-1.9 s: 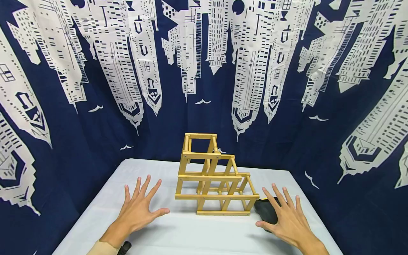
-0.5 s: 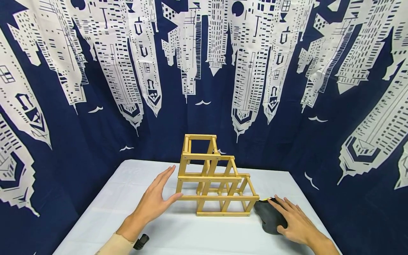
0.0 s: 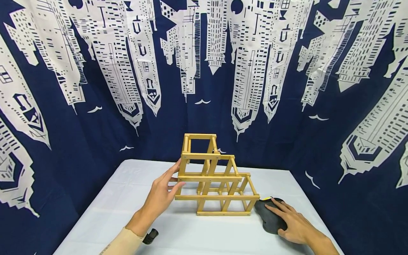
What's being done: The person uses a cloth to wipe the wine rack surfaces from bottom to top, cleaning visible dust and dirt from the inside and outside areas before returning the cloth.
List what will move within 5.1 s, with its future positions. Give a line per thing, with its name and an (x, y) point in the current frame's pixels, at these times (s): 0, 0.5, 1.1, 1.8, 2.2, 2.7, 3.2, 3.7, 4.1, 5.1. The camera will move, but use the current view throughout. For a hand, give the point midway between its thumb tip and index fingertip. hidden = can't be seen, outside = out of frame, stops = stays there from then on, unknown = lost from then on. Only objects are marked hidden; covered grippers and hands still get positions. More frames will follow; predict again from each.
dark gray cloth: (270, 215) (271, 215) (269, 212) (271, 225) (270, 226) (270, 225) (268, 225) (262, 223) (248, 220) (203, 226)
right hand: (277, 220) (274, 217) (273, 211) (266, 221) (267, 218) (267, 217) (266, 228) (260, 221) (246, 218) (201, 222)

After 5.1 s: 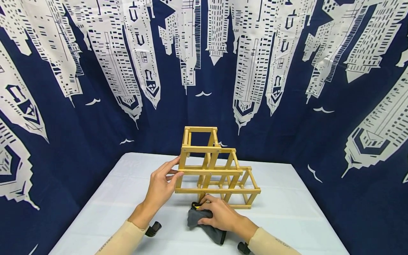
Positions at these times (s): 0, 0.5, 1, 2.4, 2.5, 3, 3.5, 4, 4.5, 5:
dark gray cloth: (203, 220) (204, 220) (200, 221) (245, 219) (252, 218) (248, 217) (211, 217) (210, 208) (206, 208) (208, 206)
right hand: (201, 216) (203, 217) (201, 225) (246, 215) (252, 215) (248, 214) (212, 214) (213, 206) (209, 205) (212, 201)

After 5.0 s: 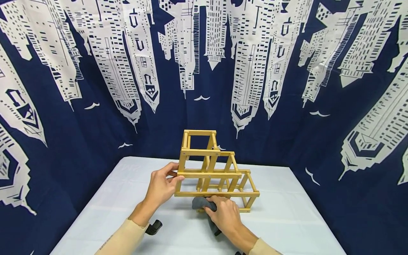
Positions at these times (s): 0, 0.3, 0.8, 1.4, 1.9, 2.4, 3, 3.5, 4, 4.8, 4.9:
dark gray cloth: (207, 209) (208, 209) (235, 211) (232, 209) (231, 208) (238, 211) (259, 217) (258, 214) (253, 219) (271, 205) (272, 203)
right hand: (210, 204) (213, 205) (237, 208) (234, 207) (234, 206) (240, 206) (264, 214) (259, 207) (255, 212) (275, 203) (277, 200)

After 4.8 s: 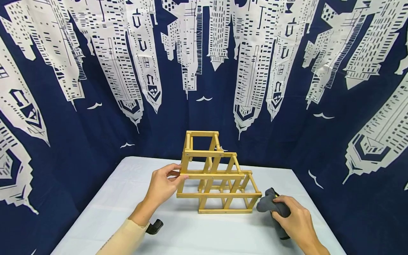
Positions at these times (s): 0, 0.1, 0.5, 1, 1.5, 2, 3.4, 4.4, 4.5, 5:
dark gray cloth: (273, 208) (274, 206) (264, 202) (259, 200) (235, 201) (212, 202) (189, 196) (194, 195) (196, 195) (215, 196)
right hand: (277, 206) (280, 203) (270, 204) (264, 202) (241, 204) (216, 206) (192, 199) (196, 196) (198, 198) (223, 201)

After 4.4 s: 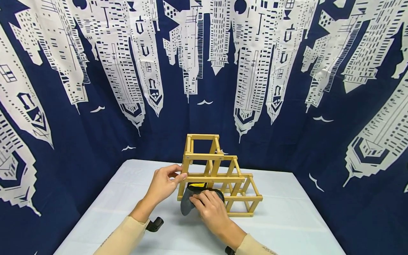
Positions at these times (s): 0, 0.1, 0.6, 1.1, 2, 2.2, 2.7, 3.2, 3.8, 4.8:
dark gray cloth: (194, 197) (196, 197) (216, 198) (250, 198) (252, 204) (248, 204) (240, 201) stops
right hand: (197, 198) (199, 200) (223, 203) (257, 203) (259, 195) (255, 193) (248, 187) (244, 191) (242, 198) (246, 191)

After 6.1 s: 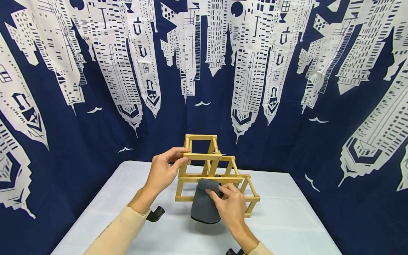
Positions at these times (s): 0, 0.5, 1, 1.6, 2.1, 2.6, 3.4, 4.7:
dark gray cloth: (205, 202) (207, 203) (207, 203) (203, 206) (187, 204) (177, 200) (180, 199) (185, 204)
right hand: (216, 189) (213, 194) (214, 191) (211, 196) (196, 191) (186, 188) (187, 190) (195, 195)

